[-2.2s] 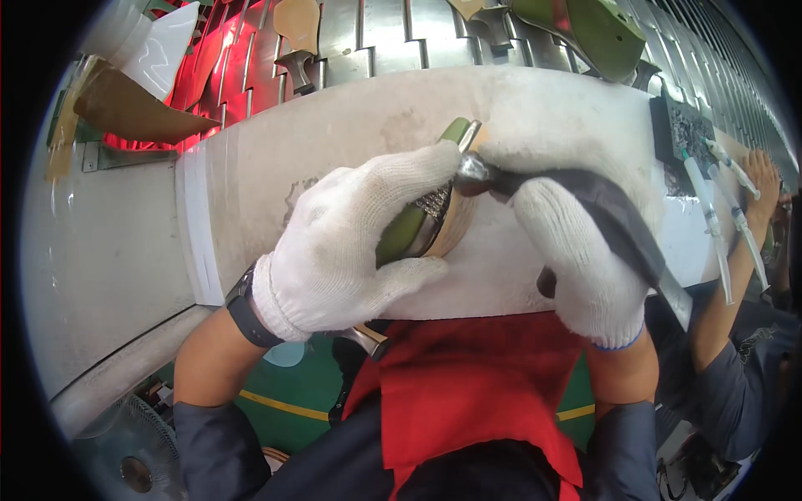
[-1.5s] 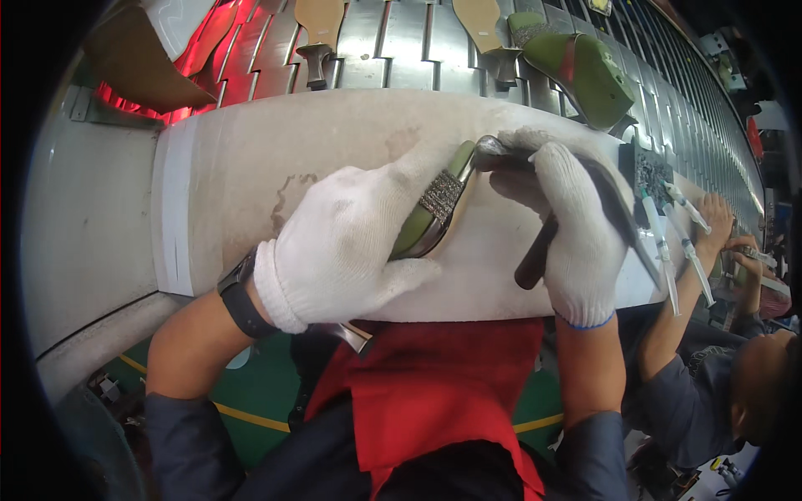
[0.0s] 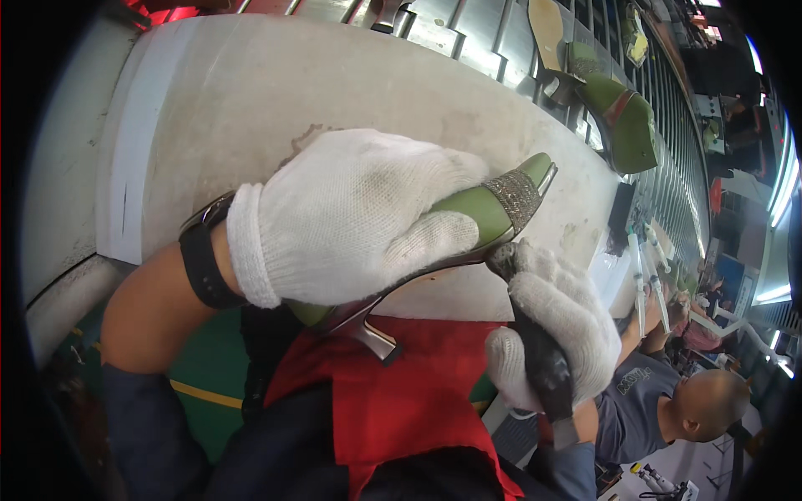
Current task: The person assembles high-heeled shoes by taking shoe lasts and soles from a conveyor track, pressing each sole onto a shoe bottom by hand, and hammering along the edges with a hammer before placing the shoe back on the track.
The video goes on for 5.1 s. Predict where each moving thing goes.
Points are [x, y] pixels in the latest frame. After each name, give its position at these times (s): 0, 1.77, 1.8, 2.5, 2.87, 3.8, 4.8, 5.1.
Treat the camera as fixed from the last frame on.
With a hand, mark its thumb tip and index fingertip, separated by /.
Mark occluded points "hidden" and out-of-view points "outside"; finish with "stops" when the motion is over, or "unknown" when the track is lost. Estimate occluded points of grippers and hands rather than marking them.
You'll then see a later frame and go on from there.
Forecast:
dark metal cobbler's hammer: [536, 338] [588, 202] [585, 198] [648, 474] [619, 470] [532, 322] [535, 335] [526, 393]
high-heeled shoe on green last: [432, 238] [448, 200] [451, 201] [569, 368] [434, 367] [356, 238] [358, 232] [348, 228]
left hand: [459, 229]/[481, 167] [458, 234]/[474, 126] [459, 234]/[478, 121] [572, 350]/[698, 318] [480, 386]/[555, 381] [410, 317]/[409, 294] [387, 303]/[416, 301] [385, 297]/[420, 300]
right hand: [486, 324]/[516, 279] [585, 163]/[566, 143] [582, 161]/[562, 144] outside/[650, 431] [596, 479]/[615, 421] [517, 338]/[481, 284] [495, 356]/[460, 285] [462, 426]/[477, 362]

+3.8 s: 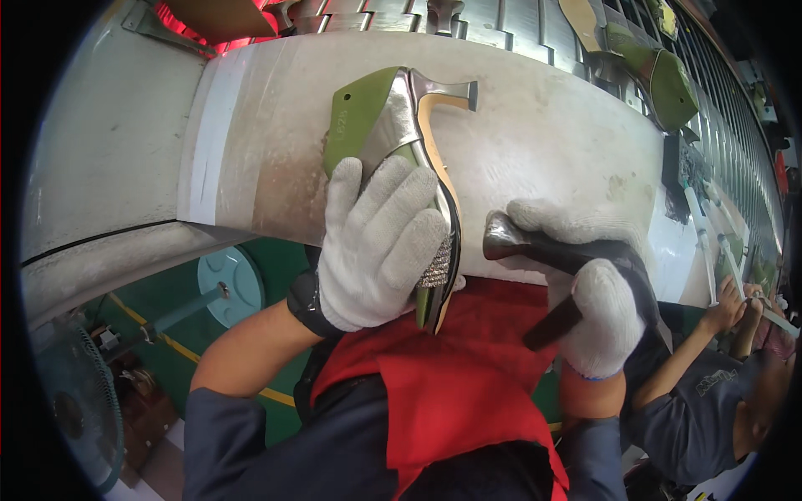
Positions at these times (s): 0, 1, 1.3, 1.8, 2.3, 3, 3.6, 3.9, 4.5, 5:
dark metal cobbler's hammer: [576, 261] [571, 259] [560, 316] [540, 325] [522, 345] [556, 258] [545, 147] [529, 145] [518, 114] [500, 129]
high-heeled shoe on green last: [399, 175] [400, 172] [393, 169] [403, 166] [400, 161] [403, 173] [412, 178] [402, 179] [402, 176] [397, 197]
left hand: [457, 262]/[439, 211] [434, 246]/[449, 223] [432, 239]/[451, 222] [432, 260]/[443, 228] [433, 259]/[444, 220] [438, 272]/[436, 233] [390, 242]/[394, 119] [396, 244]/[405, 88] [402, 247]/[404, 93] [390, 226]/[406, 104]
right hand: [555, 268]/[526, 230] [525, 272]/[496, 217] [488, 351]/[508, 282] [495, 365]/[511, 293] [471, 349]/[481, 302] [504, 286]/[517, 227] [565, 102]/[527, 103] [568, 86]/[532, 107] [535, 42]/[508, 75] [514, 71]/[486, 92]

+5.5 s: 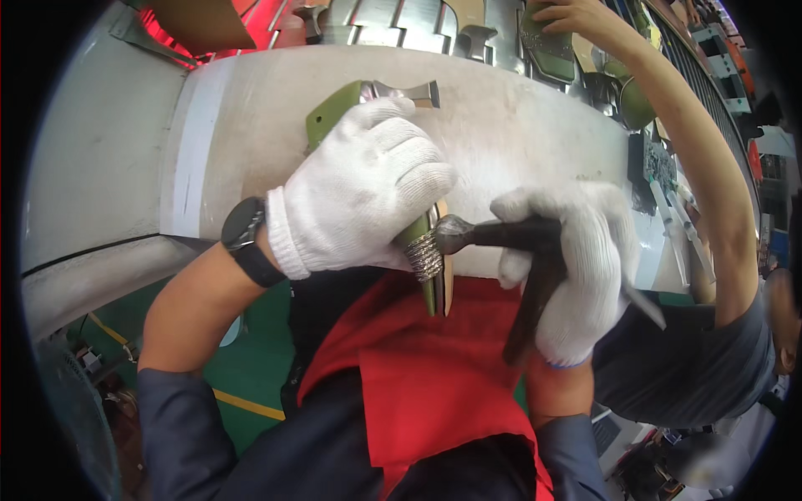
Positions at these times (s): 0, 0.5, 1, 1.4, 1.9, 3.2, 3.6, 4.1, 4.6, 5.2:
dark metal cobbler's hammer: [539, 240] [562, 242] [524, 152] stops
high-heeled shoe on green last: [401, 200] [398, 183] outside outside stops
green last with yellow-bottomed shoe upper: outside outside outside outside outside outside [261, 108] [270, 156] [294, 143] [292, 136]
tan sole with metallic heel: [586, 63] [586, 63] [586, 63] [586, 63] [582, 30] outside [438, 93] [399, 98] [360, 85] [310, 62]
left hand: [412, 228]/[451, 172] [411, 231]/[441, 162] [358, 0]/[392, 11] [465, 96]/[452, 77] [455, 111]/[447, 92] [441, 75]/[438, 15] [255, 134]/[268, 69] [267, 177]/[274, 110] [273, 231]/[289, 87] [175, 123]/[259, 71]
right hand: [575, 201]/[543, 192] [540, 208]/[529, 181] [404, 38]/outside outside [585, 59]/[583, 50] outside [441, 81]/[448, 67] [412, 117]/[405, 153] [342, 155]/[355, 88] [256, 184]/[296, 86]

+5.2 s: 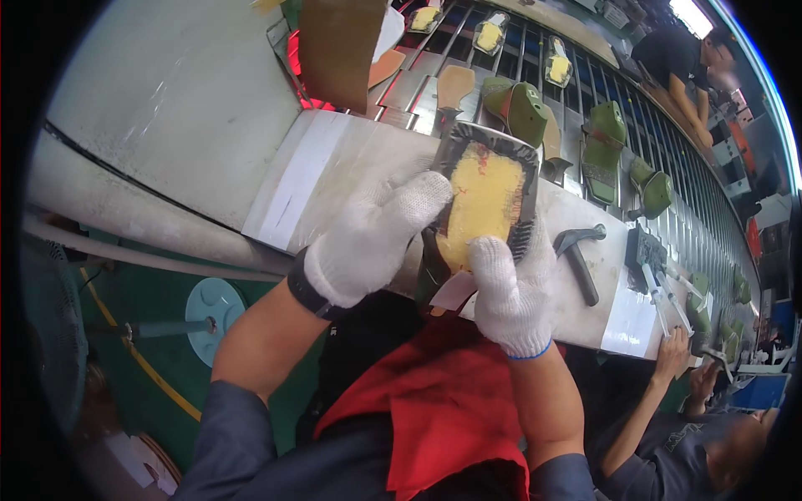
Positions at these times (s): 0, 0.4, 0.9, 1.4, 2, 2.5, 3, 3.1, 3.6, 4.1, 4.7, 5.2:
green last with yellow-bottomed shoe upper: [479, 213] [444, 199] [443, 200] [403, 195] [402, 197] [398, 196] [407, 209] [424, 212] [488, 255] [482, 291] [488, 312] [470, 313]
tan sole with metallic heel: [521, 179] [519, 164] [506, 182] [499, 192] [524, 249] [494, 237] [493, 330] [491, 326] [517, 342] [516, 345] [505, 361] [490, 366]
left hand: [436, 171]/[465, 161] [424, 139]/[449, 135] [430, 139]/[446, 133] [379, 91]/[402, 77] [369, 99]/[383, 81] [376, 103]/[392, 77] [376, 120]/[388, 87] [399, 122]/[411, 87] [507, 264]/[538, 218] [508, 380]/[551, 248] [440, 270]/[545, 266] [443, 251]/[533, 278]
right hand: [472, 235]/[486, 182] [498, 196]/[483, 146] [479, 164]/[460, 145] [496, 211]/[489, 226] [499, 362]/[529, 335] [496, 313]/[522, 290] [509, 368]/[491, 351] [495, 348]/[480, 336] [514, 369]/[485, 333] [508, 372]/[474, 352] [503, 382]/[470, 360] [486, 388]/[460, 370]

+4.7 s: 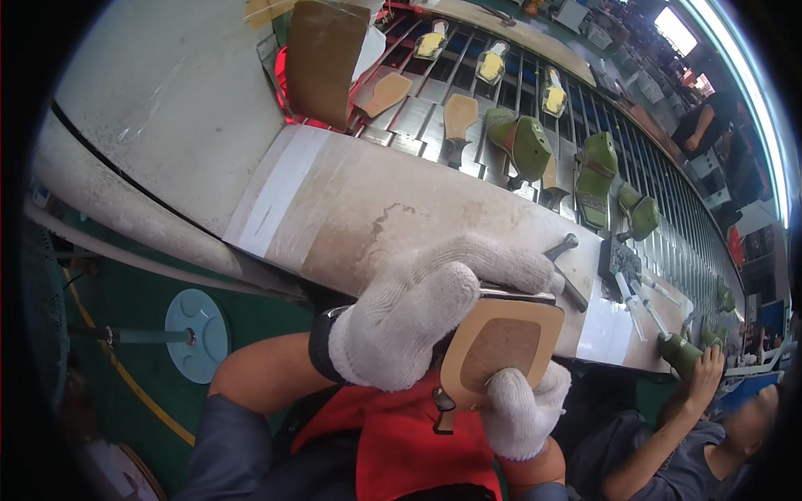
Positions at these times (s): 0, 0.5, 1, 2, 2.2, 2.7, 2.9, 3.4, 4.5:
green last with yellow-bottomed shoe upper: [482, 307] [466, 307] [432, 320] [457, 258] [454, 269] [392, 263] [367, 269] [345, 277] [320, 310]
tan sole with metallic heel: [495, 356] [483, 359] [451, 375] [526, 272] [523, 270] [414, 277] [332, 281] [308, 293] [290, 327]
left hand: [455, 266]/[528, 270] [455, 254]/[519, 279] [458, 295]/[490, 289] [450, 106]/[518, 137] [483, 133]/[518, 144] [370, 203]/[390, 143] [352, 281]/[304, 170] [346, 300]/[281, 193] [304, 319]/[275, 248]
right hand: [494, 372]/[465, 355] [480, 376]/[457, 362] [418, 393]/[419, 387] [536, 260]/[502, 249] [538, 260]/[506, 234] [443, 318]/[430, 287] [357, 334]/[377, 330] [340, 338]/[355, 340] [312, 387]/[321, 373]

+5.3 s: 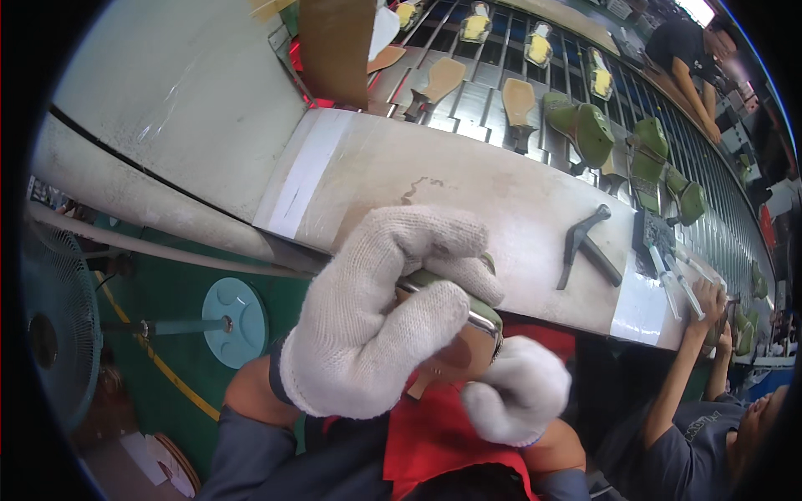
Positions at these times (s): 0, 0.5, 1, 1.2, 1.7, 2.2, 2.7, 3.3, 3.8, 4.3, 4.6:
green last with yellow-bottomed shoe upper: [457, 313] [529, 270] [446, 265] [435, 247] [425, 241] [434, 249] [440, 249] [461, 252] stops
tan sole with metallic heel: [451, 353] [527, 279] [460, 287] [450, 278] [430, 268] [423, 259] [459, 255] [484, 258] [485, 256] [489, 251] [486, 263]
left hand: [440, 296]/[463, 225] [401, 201]/[448, 204] [435, 167]/[478, 192] [399, 160]/[465, 184] [378, 170]/[463, 196] [423, 149]/[444, 170] [475, 149]/[493, 165] [498, 154]/[505, 166] [497, 150]/[504, 164] [501, 155]/[504, 166] [501, 169]/[498, 159]
right hand: [456, 381]/[478, 376] [629, 273]/[604, 257] [465, 248]/[472, 188] [461, 275]/[452, 233] [446, 257]/[436, 217] [453, 206]/[454, 181] [457, 200]/[472, 170] [465, 196]/[476, 182] [473, 220]/[484, 212] [466, 261]/[486, 207] [461, 208]/[472, 184]

